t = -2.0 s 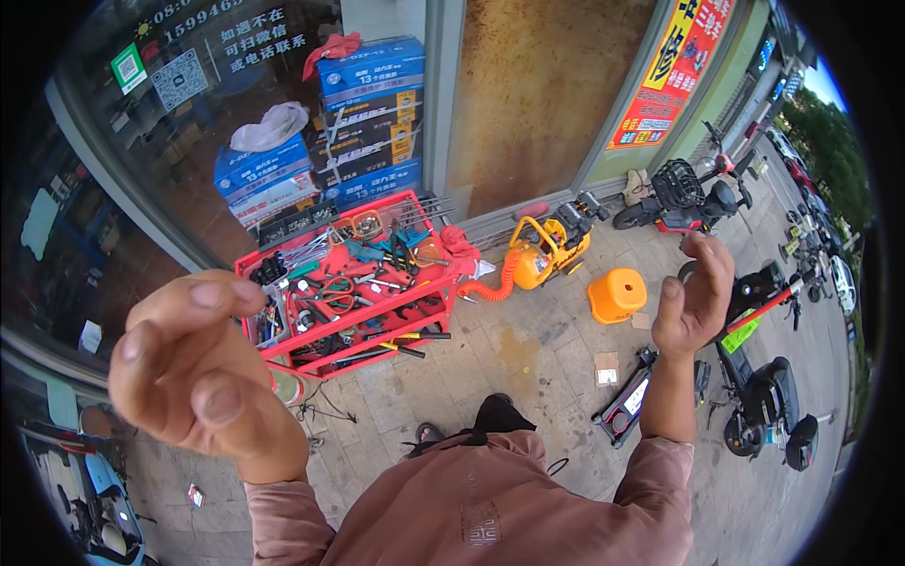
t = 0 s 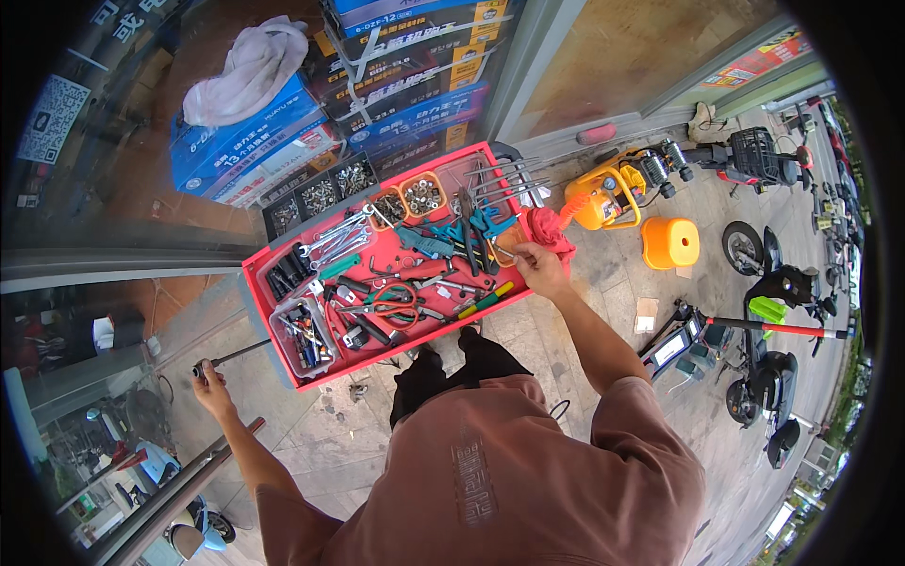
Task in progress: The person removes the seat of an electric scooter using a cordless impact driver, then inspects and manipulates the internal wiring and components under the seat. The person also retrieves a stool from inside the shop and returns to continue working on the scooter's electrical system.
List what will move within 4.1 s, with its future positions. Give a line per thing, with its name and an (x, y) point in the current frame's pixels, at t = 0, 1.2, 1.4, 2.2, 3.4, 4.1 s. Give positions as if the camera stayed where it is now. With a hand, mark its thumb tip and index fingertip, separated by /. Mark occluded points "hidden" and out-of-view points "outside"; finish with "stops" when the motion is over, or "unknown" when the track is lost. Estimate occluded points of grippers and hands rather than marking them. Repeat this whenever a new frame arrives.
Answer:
long socket extension bar: (233, 355) (447, 492) (497, 479) (489, 467) (645, 453) (721, 453)
blue cordless impact driver: hidden hidden (437, 267) (469, 301) (660, 487) (699, 499)
left hand: (205, 362)/(209, 366) (442, 476)/(442, 479) (495, 470)/(492, 470) (490, 457)/(489, 459) (648, 475)/(654, 474) (707, 481)/(707, 484)
right hand: (517, 260)/(516, 251) (473, 313)/(473, 303) (454, 266)/(449, 249) (478, 314)/(470, 297) (656, 500)/(659, 492) (694, 503)/(699, 496)

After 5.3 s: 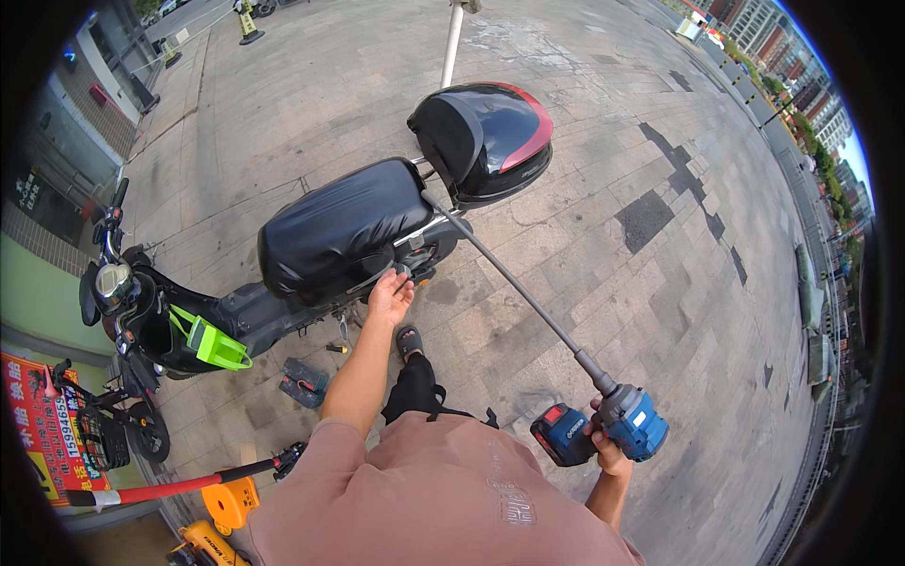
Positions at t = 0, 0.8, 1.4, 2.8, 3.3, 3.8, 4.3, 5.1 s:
long socket extension bar: (506, 275) (451, 146) (417, 186) (338, 150) (318, 142) (329, 149) stops
blue cordless impact driver: (615, 424) (594, 223) (542, 187) (381, 85) (339, 72) (367, 72) (368, 70) (382, 70)
black scooter seat: (344, 219) (262, 196) (179, 246) stops
left hand: (391, 275)/(393, 272) (331, 237)/(319, 220) (287, 223)/(290, 229) (379, 132)/(376, 149) (359, 123)/(361, 134) (363, 124)/(365, 136) (366, 126)/(365, 141) (373, 123)/(374, 140)
right hand: (593, 436)/(598, 406) (578, 237)/(575, 221) (519, 210)/(533, 199) (369, 107)/(380, 92) (324, 86)/(344, 83) (363, 89)/(369, 80) (360, 89)/(369, 83) (372, 92)/(384, 85)

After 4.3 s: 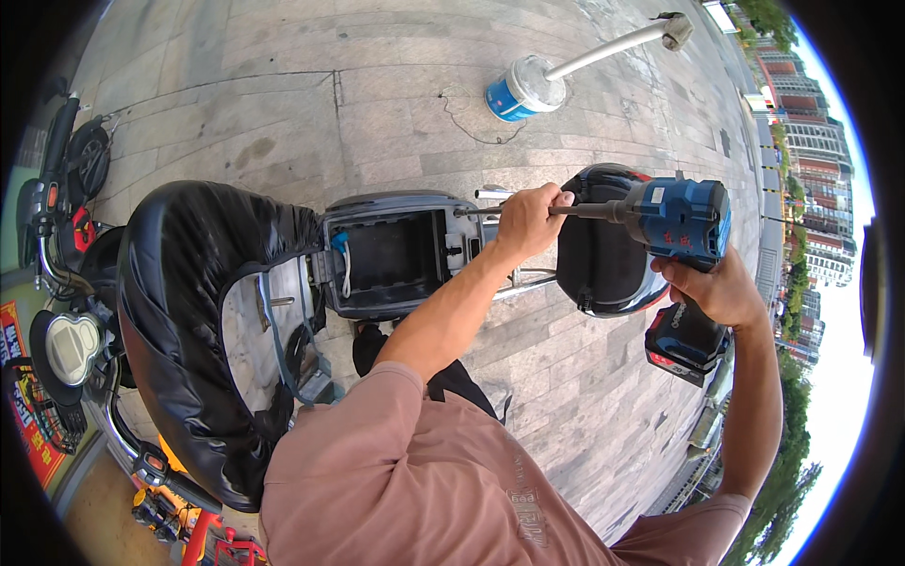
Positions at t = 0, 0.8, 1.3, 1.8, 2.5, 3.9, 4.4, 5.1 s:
long socket extension bar: (520, 211) (538, 244) (532, 306) (533, 313) (523, 312) (525, 321) (534, 331) (396, 285)
blue cordless impact driver: (684, 248) (705, 306) (675, 371) (666, 384) (650, 385) (645, 410) (682, 450) (450, 346)
left hand: (567, 196)/(550, 208) (597, 231)/(578, 243) (588, 305)/(570, 311) (582, 313)/(565, 317) (562, 324)/(552, 325) (557, 326)/(546, 328) (575, 336)/(561, 338) (419, 283)/(412, 291)
right hand: (663, 270)/(665, 247) (682, 336)/(686, 309) (657, 399)/(662, 367) (643, 412)/(650, 382) (642, 413)/(649, 367) (632, 443)/(644, 383) (645, 487)/(666, 418) (460, 373)/(467, 319)

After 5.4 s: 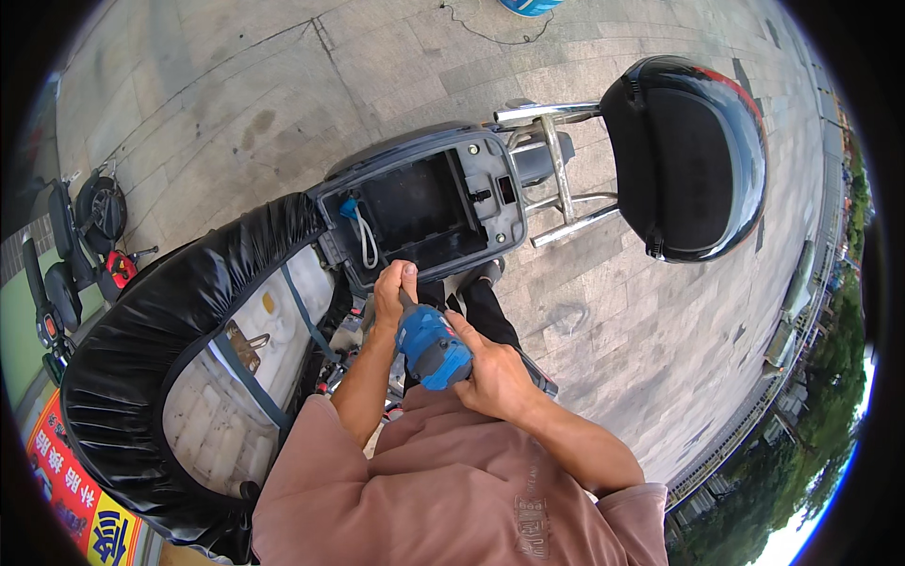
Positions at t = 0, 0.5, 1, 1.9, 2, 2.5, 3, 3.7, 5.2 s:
long socket extension bar: (400, 287) (386, 295) (347, 278) (358, 287) (361, 291) (491, 314) (520, 458) (478, 470) (435, 420)
blue cordless impact driver: (436, 348) (416, 360) (341, 334) (358, 351) (366, 359) (636, 440) (671, 397) (501, 423) (425, 383)
left hand: (411, 265)/(411, 270) (397, 269)/(399, 273) (354, 250)/(366, 253) (360, 262)/(370, 273) (363, 265)/(373, 276) (561, 344)/(548, 348) (603, 441)/(596, 438) (495, 440)/(484, 440) (518, 398)/(510, 399)
right hand: (460, 379)/(456, 309) (446, 389)/(431, 318) (386, 345)/(377, 292) (396, 375)/(388, 304) (409, 377)/(395, 317) (627, 441)/(638, 394) (667, 420)/(653, 396) (514, 437)/(503, 431) (493, 364)/(491, 352)

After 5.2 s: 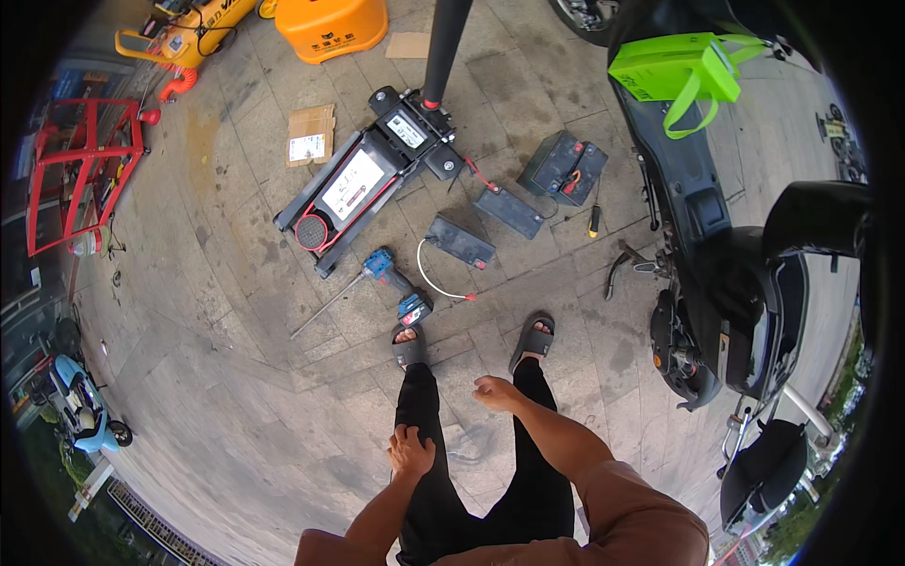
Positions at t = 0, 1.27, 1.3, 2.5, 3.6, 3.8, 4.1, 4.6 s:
black scooter seat: (817, 224) (823, 130) (824, 133) hidden hidden hidden hidden hidden
grey scooter storage bucket: (764, 311) (763, 314) (764, 315) (789, 334) (809, 339) (807, 337) (798, 332) (799, 339)
grey cable with blue plug: (768, 257) (768, 257) (768, 257) (768, 257) (766, 345) (741, 312) (710, 257) (755, 266)
right hand: (474, 392)/(478, 381) (749, 362)/(741, 365) (749, 362)/(742, 366) (767, 380)/(768, 382) (768, 341)/(758, 342) (758, 306)/(738, 309) (728, 261)/(714, 262) (769, 274)/(764, 271)

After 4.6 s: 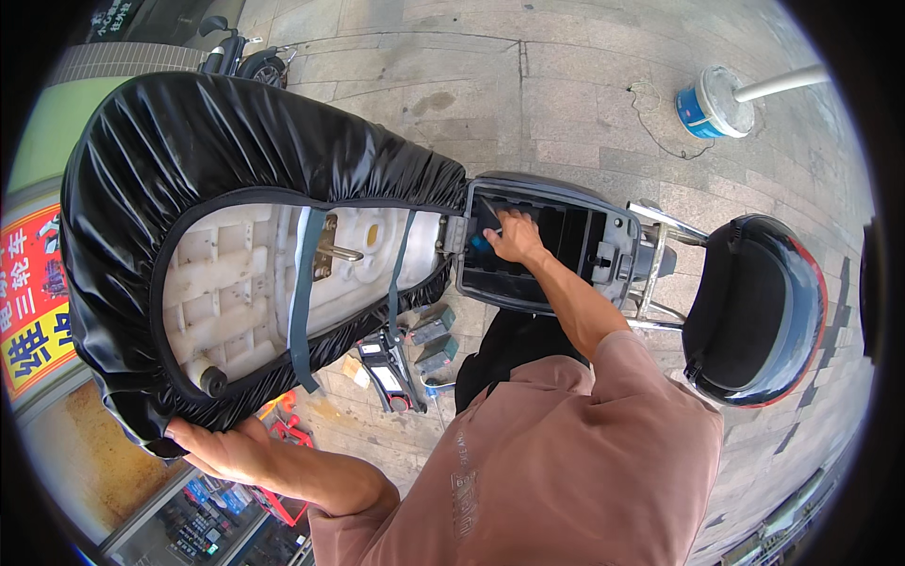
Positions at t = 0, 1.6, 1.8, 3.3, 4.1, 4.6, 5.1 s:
black scooter seat: (247, 262) hidden hidden (221, 473) (230, 498) (234, 482) (238, 480)
grey scooter storage bucket: (544, 248) (570, 326) (541, 364) (487, 414) (487, 439) (485, 436) (487, 409)
grey cable with blue plug: (481, 241) (440, 362) stops
right hand: (491, 229)/(500, 215) (669, 361)/(673, 351) (637, 420)/(631, 395) (444, 296)/(440, 294) (445, 277)/(447, 278) (457, 297)/(454, 300) (442, 311)/(438, 312)

